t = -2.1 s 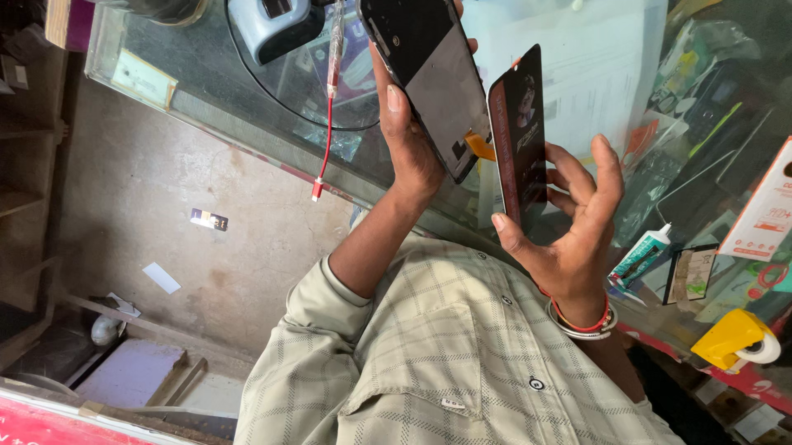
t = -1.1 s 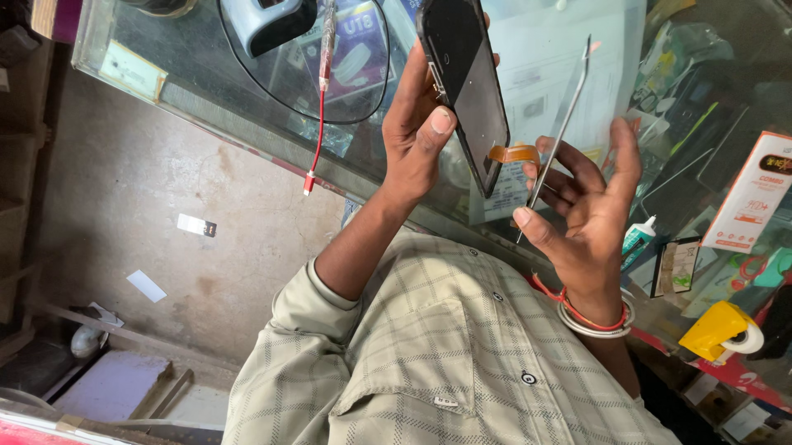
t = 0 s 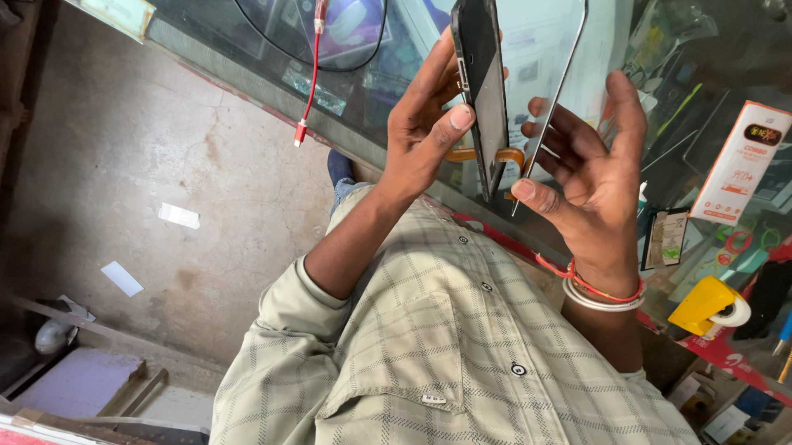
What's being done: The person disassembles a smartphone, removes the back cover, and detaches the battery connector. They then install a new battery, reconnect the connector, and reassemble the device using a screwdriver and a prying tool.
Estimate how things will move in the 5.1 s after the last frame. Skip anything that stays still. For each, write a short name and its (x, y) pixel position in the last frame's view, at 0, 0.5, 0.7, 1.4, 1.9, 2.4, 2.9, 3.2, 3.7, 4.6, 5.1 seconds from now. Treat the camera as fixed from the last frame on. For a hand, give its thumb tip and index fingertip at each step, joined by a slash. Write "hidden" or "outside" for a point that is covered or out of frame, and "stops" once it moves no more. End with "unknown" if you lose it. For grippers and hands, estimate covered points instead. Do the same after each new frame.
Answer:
opened smartphone body with exposed circuit board: (480, 87) (493, 91) (497, 89) (499, 88) (494, 86) (495, 86) (495, 87) (495, 92) (492, 101) (468, 77) (454, 62)
black phone display panel with printed film: (554, 99) (545, 106) (541, 103) (525, 92) (515, 89) (517, 89) (517, 89) (515, 93) (510, 101) (450, 65) (428, 78)
left hand: (465, 115)/(450, 38) (479, 119)/(466, 34) (481, 121)/(471, 38) (481, 114)/(471, 34) (480, 114)/(470, 35) (476, 108)/(466, 33) (480, 108)/(470, 33) (483, 118)/(474, 39) (483, 128)/(476, 50) (425, 85)/(389, 12) (400, 96)/(362, 26)
right hand: (522, 189)/(614, 87) (511, 203)/(559, 106) (514, 199)/(560, 102) (503, 191)/(570, 84) (492, 184)/(563, 75) (495, 187)/(563, 74) (495, 184)/(567, 71) (494, 189)/(560, 87) (486, 192)/(525, 97) (554, 157)/(566, 112) (533, 176)/(552, 154)

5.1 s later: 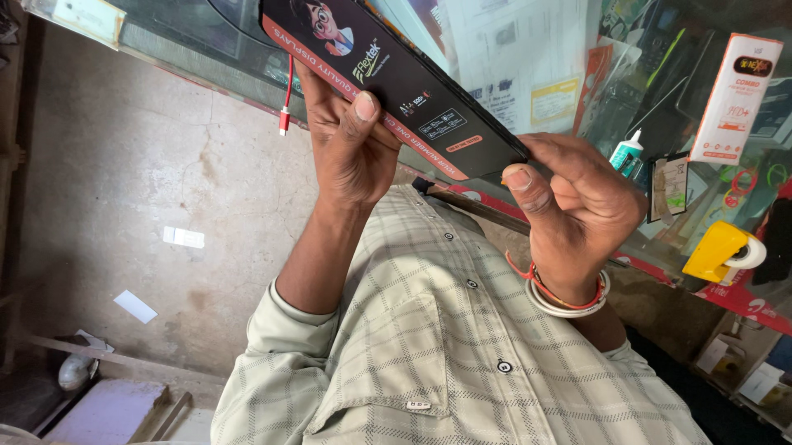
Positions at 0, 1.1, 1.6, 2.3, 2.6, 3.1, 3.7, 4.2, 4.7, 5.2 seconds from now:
opened smartphone body with exposed circuit board: (415, 59) hidden (387, 75) (373, 107) (375, 108) (327, 118) (333, 161) (304, 165) hidden hidden
black phone display panel with printed film: (390, 80) (417, 55) (380, 81) hidden hidden hidden (338, 143) (331, 135) (344, 125) (388, 108)
left hand: (364, 103)/(317, 32) (391, 69)/(345, 7) (330, 69)/(369, 6) (295, 89)/(417, 47) (309, 93)/(414, 53) (288, 180)/(374, 42) (251, 156)/(326, 8) (249, 146)/outside (256, 135)/outside (286, 119)/(395, 3)
right hand: (513, 172)/(532, 146) (463, 165)/(524, 110) (461, 168)/(490, 145) (468, 202)/(527, 169) (473, 203)/(539, 178) (478, 196)/(461, 174) (456, 236)/(484, 212) (438, 253)/(449, 242) (528, 209)/(487, 130) (501, 165)/(472, 165)

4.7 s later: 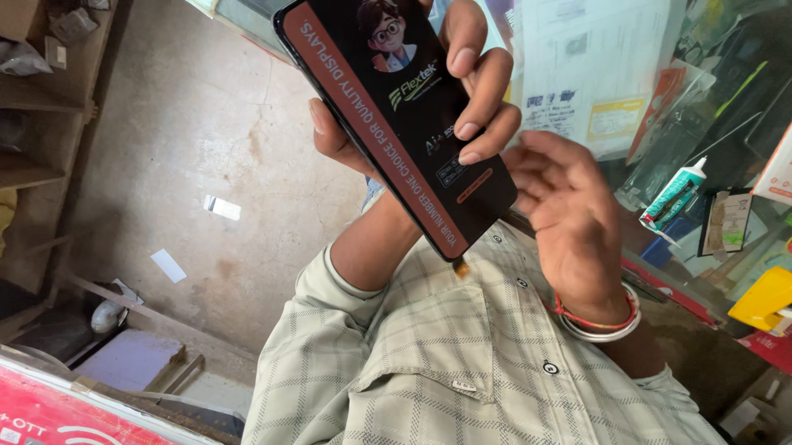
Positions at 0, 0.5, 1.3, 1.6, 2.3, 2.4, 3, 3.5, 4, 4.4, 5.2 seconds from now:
opened smartphone body with exposed circuit board: hidden hidden (462, 48) (437, 57) (498, 36) (495, 32) (478, 34) (451, 48) (464, 61) (475, 59) (476, 53)
black phone display panel with printed film: (398, 111) (435, 103) (438, 66) (422, 72) (456, 56) (455, 52) (447, 51) (445, 51) (459, 63) (455, 67) (434, 67)
left hand: (315, 112)/outside (344, 100)/(462, 1) (443, 109)/(436, 79) (434, 120)/(432, 91) (450, 101)/(441, 77) (449, 98)/(437, 73) (445, 96)/(442, 76) (448, 75)/(443, 2) (455, 78)/outside (451, 80)/outside (440, 101)/(447, 13)
right hand: (569, 208)/(530, 133) (535, 171)/(505, 169) (546, 176)/(577, 144) (542, 183)/(579, 149) (533, 163)/(590, 116) (522, 164)/(584, 111) (527, 161)/(586, 113) (504, 171)/(558, 135) (523, 183)/(556, 132) (535, 177)/(552, 149) (544, 186)/(558, 162)

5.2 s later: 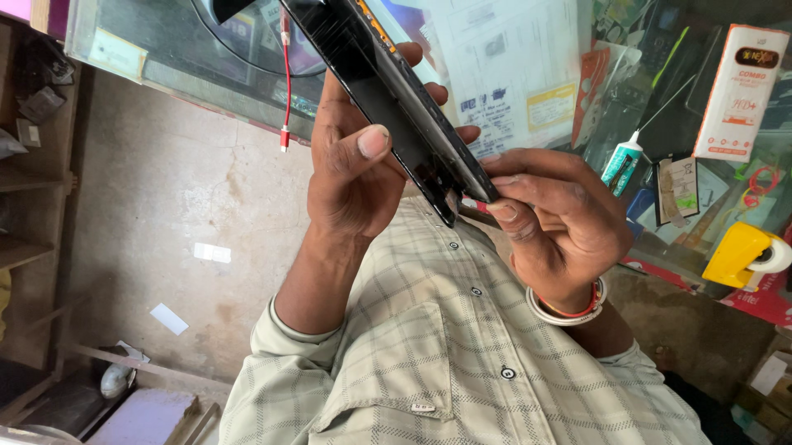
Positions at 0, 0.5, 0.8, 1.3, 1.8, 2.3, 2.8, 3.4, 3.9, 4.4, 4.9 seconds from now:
opened smartphone body with exposed circuit board: (411, 87) (404, 76) (401, 81) (389, 81) (387, 80) (384, 84) (383, 112) (355, 135) (332, 137) (389, 104) (394, 89)
black phone display panel with printed film: (374, 105) (359, 104) (355, 107) (350, 108) (355, 104) (358, 104) (336, 123) (317, 146) (320, 147) (389, 141) (399, 131)
left hand: (380, 139)/(382, 49) (382, 149)/(380, 43) (380, 162)/(394, 44) (366, 159)/(396, 49) (365, 136)/(390, 53) (357, 124)/(385, 66) (329, 158)/(367, 57) (313, 166)/(345, 76) (331, 170)/(337, 97) (370, 157)/(328, 130) (382, 162)/(346, 132)
right hand: (502, 205)/(512, 180) (506, 213)/(514, 185) (514, 223)/(523, 193) (484, 232)/(505, 206) (473, 220)/(500, 194) (459, 211)/(481, 182) (458, 239)/(478, 210) (438, 249)/(448, 217) (428, 243)/(450, 219) (534, 146)/(558, 102) (499, 156)/(512, 101)

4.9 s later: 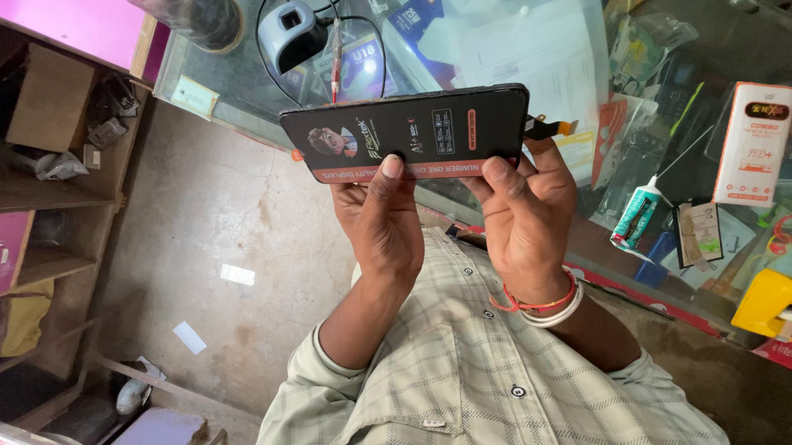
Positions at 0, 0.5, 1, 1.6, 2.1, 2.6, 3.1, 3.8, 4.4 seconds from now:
opened smartphone body with exposed circuit board: (403, 99) (465, 111) (526, 123) (527, 161) (536, 172) (546, 187) (538, 192) (557, 167) (497, 120)
black phone display panel with printed film: (406, 136) (434, 129) (537, 148) (509, 191) (521, 197) (533, 206) (530, 209) hidden hidden
left hand: (389, 163)/(358, 137) (406, 171)/(388, 149) (478, 269)/(462, 194) (484, 175)/(488, 139) (494, 185)/(497, 156) (500, 200)/(502, 175) (490, 201)/(494, 173) (467, 167)/(469, 94) (466, 152)/(468, 96)
right hand: (497, 161)/(510, 115) (538, 148)/(543, 110) (642, 130)/(628, 90) (554, 186)/(586, 159) (573, 193)/(600, 171) (583, 208)/(615, 185) (593, 217)/(617, 183) (569, 270)/(595, 258) (573, 231)/(553, 170)

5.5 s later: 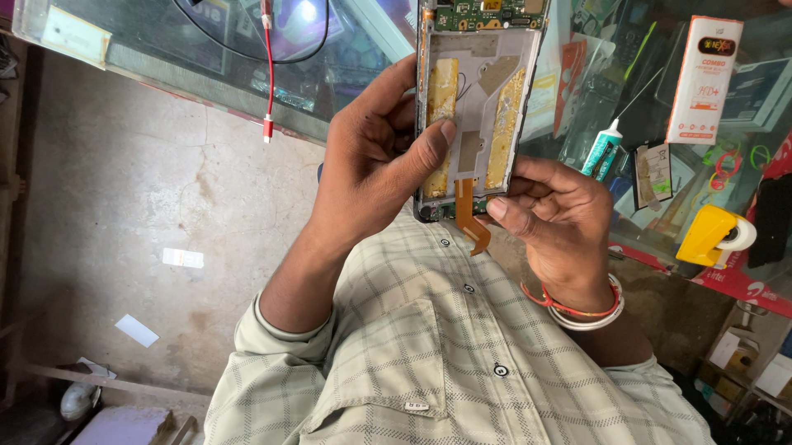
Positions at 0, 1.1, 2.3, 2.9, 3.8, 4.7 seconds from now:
opened smartphone body with exposed circuit board: (476, 89) (488, 92) (439, 85) (454, 96) (446, 88) (439, 87)
left hand: (449, 132)/(442, 64) (459, 138)/(445, 61) (412, 117)/(412, 42) (374, 102)/(440, 45) (378, 87)/(423, 38) (378, 86)/(417, 35)
right hand: (500, 203)/(502, 161) (505, 203)/(501, 169) (460, 256)/(477, 226) (459, 233)/(470, 214) (475, 201)/(585, 204) (475, 186)/(527, 243)

